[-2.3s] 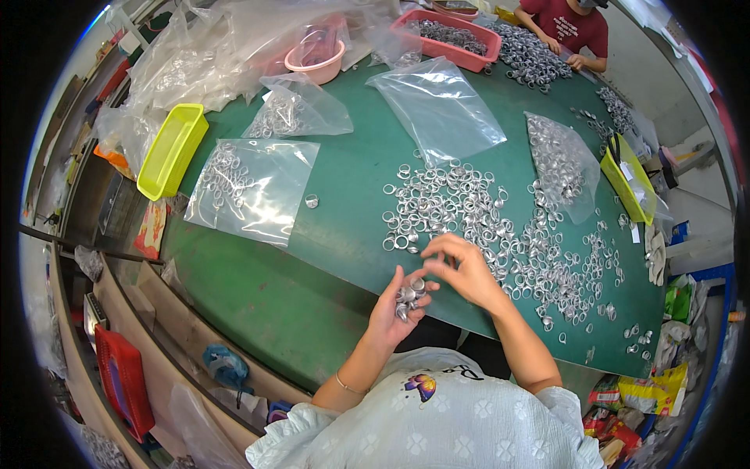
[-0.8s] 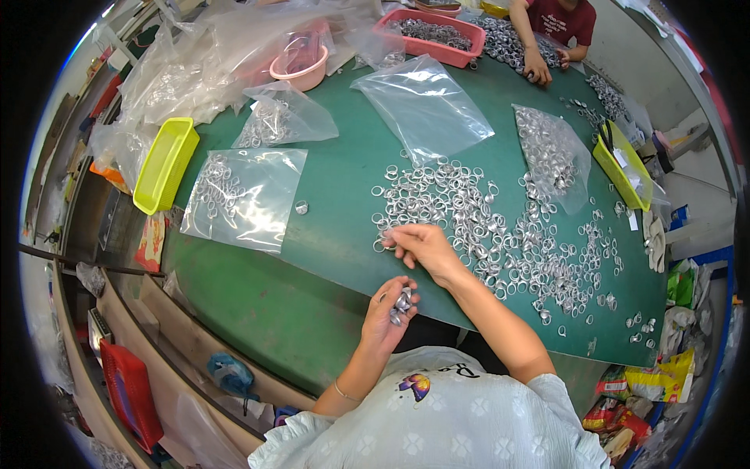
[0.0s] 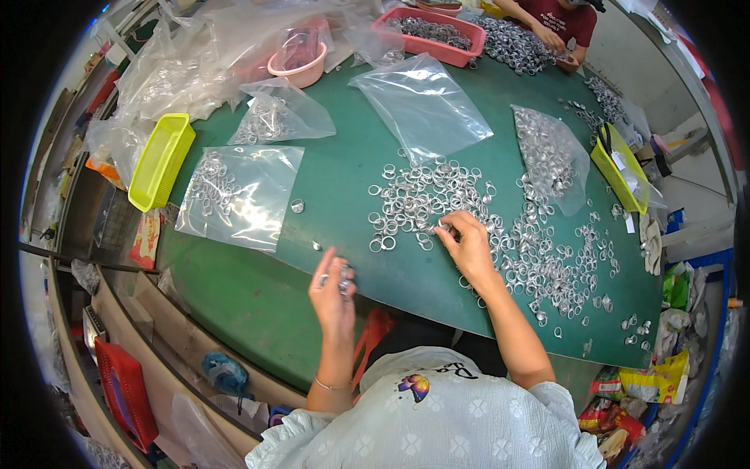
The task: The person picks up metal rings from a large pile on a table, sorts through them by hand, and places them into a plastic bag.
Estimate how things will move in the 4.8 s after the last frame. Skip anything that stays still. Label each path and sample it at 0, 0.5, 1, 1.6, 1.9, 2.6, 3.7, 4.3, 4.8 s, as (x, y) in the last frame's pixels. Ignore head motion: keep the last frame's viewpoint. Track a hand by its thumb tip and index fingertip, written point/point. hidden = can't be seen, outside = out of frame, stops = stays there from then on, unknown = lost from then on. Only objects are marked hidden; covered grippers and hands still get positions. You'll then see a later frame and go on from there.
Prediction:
handful of silver rings: (343, 280) (317, 217) (407, 291) (411, 288) (409, 287) (413, 287) (428, 270) (419, 274) (448, 293)
silver metal ring: (318, 246) (315, 204) stops
left hand: (335, 260)/(332, 248) (311, 197)/(311, 188) (395, 260)/(424, 261) (405, 263)/(422, 262) (402, 261)/(416, 266) (404, 260)/(420, 266) (431, 248)/(436, 244) (426, 251)/(432, 248) (455, 260)/(466, 255)
right hand: (439, 231)/(444, 222) (444, 229)/(439, 219) (443, 248)/(433, 246) (425, 216)/(427, 212) (433, 200)/(438, 202) (429, 211)/(426, 208) (443, 256)/(440, 246) (467, 241)/(464, 227) (463, 275)/(468, 240)

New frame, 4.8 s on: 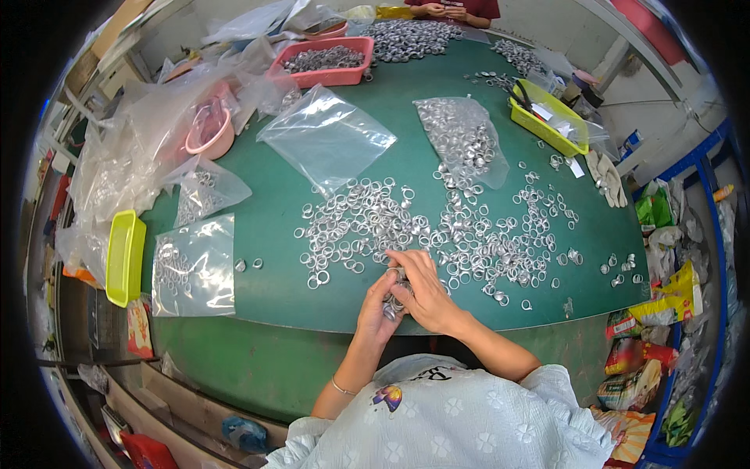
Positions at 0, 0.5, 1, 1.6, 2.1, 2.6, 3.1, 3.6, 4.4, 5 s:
handful of silver rings: (394, 305) (459, 192) (462, 145) hidden hidden hidden hidden hidden hidden hidden
silver metal ring: hidden hidden hidden hidden (440, 195) (435, 191) (440, 173) (427, 209) (245, 281) (245, 282)
left hand: (388, 273)/(401, 264) (465, 170)/(467, 172) (467, 153)/(470, 143) (424, 221)/(425, 210) (432, 196)/(437, 193) (425, 187)/(434, 194) (440, 173)/(433, 170) (442, 211)/(436, 213) (255, 283)/(240, 278) (411, 272)/(405, 261)
right hand: (393, 286)/(389, 252) (475, 275)/(471, 263) (512, 262)/(508, 254) (476, 196)/(469, 196) (467, 186)/(465, 174) (463, 178)/(460, 169) (472, 199)/(474, 196) (469, 213)/(467, 217) (436, 249)/(432, 252) (448, 267)/(442, 259)

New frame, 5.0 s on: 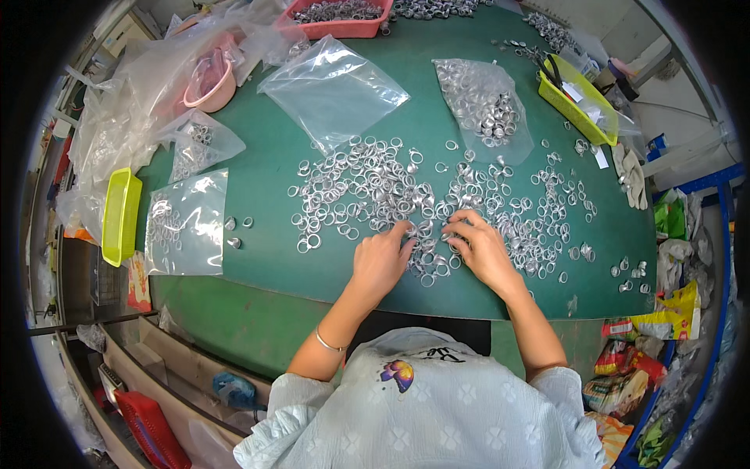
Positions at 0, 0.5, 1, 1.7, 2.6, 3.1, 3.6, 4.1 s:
handful of silver rings: hidden hidden hidden (361, 204) (407, 178) (421, 231) (424, 223) (429, 203)
silver metal ring: (410, 231) (261, 231) (246, 236) stops
left hand: (411, 243)/(407, 230) (267, 235)/(260, 233) (380, 202)/(365, 188) (359, 171)/(359, 198) (421, 165)/(423, 166) (419, 204)/(438, 213) (443, 219)/(447, 213) (444, 187)/(445, 191)
right hand: (452, 242)/(447, 232) (439, 204)/(440, 197) (416, 202)/(427, 204) (501, 150)/(498, 164) (502, 180)/(499, 177) (484, 203)/(486, 193) (506, 195)/(498, 195) (479, 204)/(480, 194)

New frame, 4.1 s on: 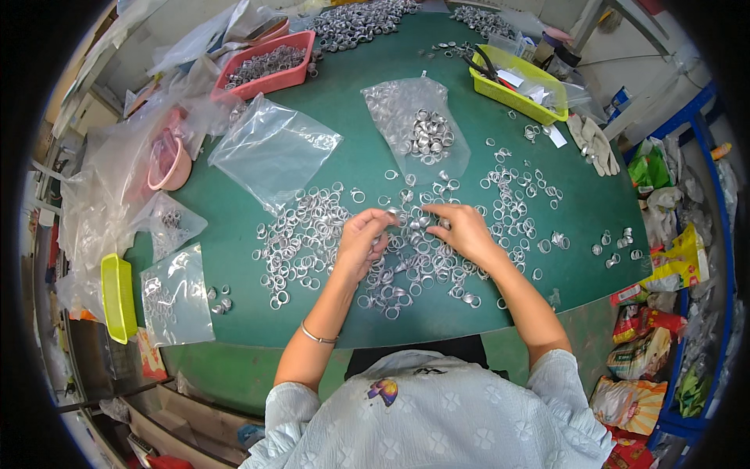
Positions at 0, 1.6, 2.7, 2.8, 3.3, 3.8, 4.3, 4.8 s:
handful of silver rings: (376, 240) (385, 272) (417, 226) (418, 218) (416, 138) hidden hidden hidden
silver metal ring: hidden hidden hidden hidden hidden (466, 243) (311, 274) (329, 283)
left hand: (387, 221)/(390, 224) (372, 248)/(392, 239) (411, 200)/(425, 196) (412, 187)/(425, 184) (426, 138)/(420, 127) (461, 251)/(468, 241) (316, 276)/(312, 268) (329, 282)/(334, 266)
right hand: (429, 226)/(429, 215) (420, 238)/(420, 228) (498, 243)/(494, 236) (504, 241)/(500, 235) (475, 257)/(478, 249) (521, 240)/(516, 226) (495, 280)/(499, 269) (516, 251)/(520, 245)

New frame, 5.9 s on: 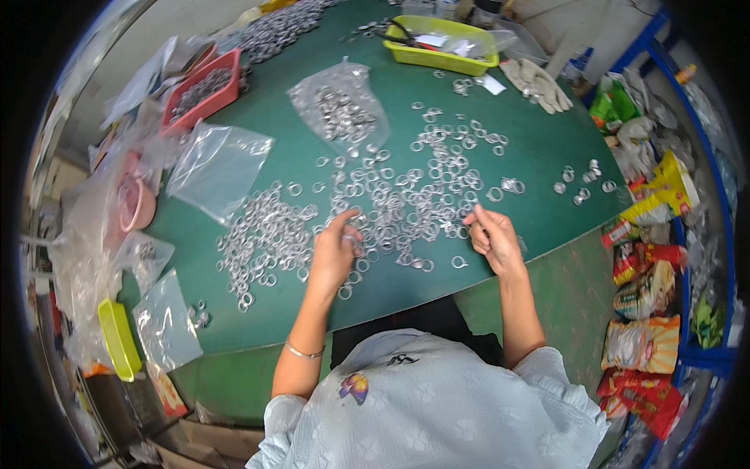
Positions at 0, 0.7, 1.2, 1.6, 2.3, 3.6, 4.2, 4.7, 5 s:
small bunch of silver rings: hidden hidden hidden (348, 245) (340, 217) (366, 244) (391, 253) (389, 256) (384, 244)
silver metal ring: (350, 238) (343, 278) (277, 306) (257, 322) (241, 315) (208, 323) stops
silver metal ring: (476, 213) (512, 185) stops
silver metal ring: hidden hidden hidden hidden hidden hidden (338, 255) (327, 263) (310, 263)
left hand: (347, 238)/(358, 219) (341, 267)/(344, 250) (284, 306)/(269, 291) (263, 322)/(248, 312) (247, 318)/(223, 311) (284, 303)/(274, 293) (341, 261)/(337, 254) (326, 262)/(331, 248) (314, 266)/(315, 247)
right hand: (477, 207)/(464, 223) (516, 188)/(515, 191) (447, 234)/(441, 242) (346, 256)/(341, 244) (325, 215)/(319, 207) (352, 254)/(351, 248) (375, 231)/(374, 244) (373, 238)/(368, 242) (361, 231)/(369, 236)

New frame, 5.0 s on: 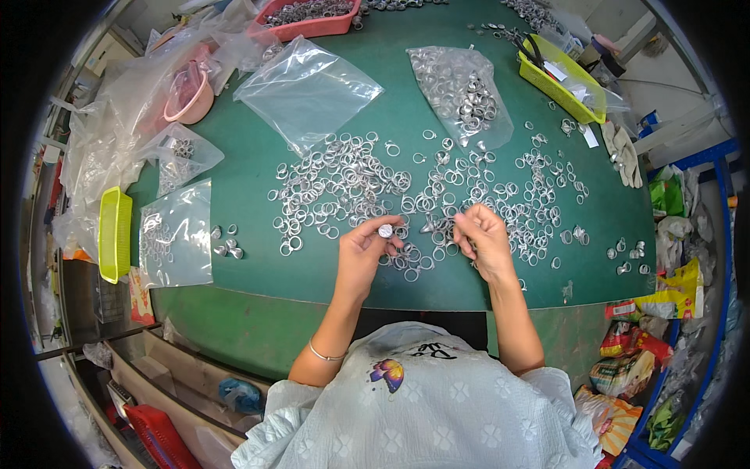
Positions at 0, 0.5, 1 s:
small bunch of silver rings: (472, 243) (465, 230) (461, 232)
left hand: (389, 236)/(396, 217) (390, 251)/(395, 233) (440, 244)/(431, 203)
right hand: (456, 222)/(460, 230) (457, 206)/(458, 224) (453, 199)/(445, 194)

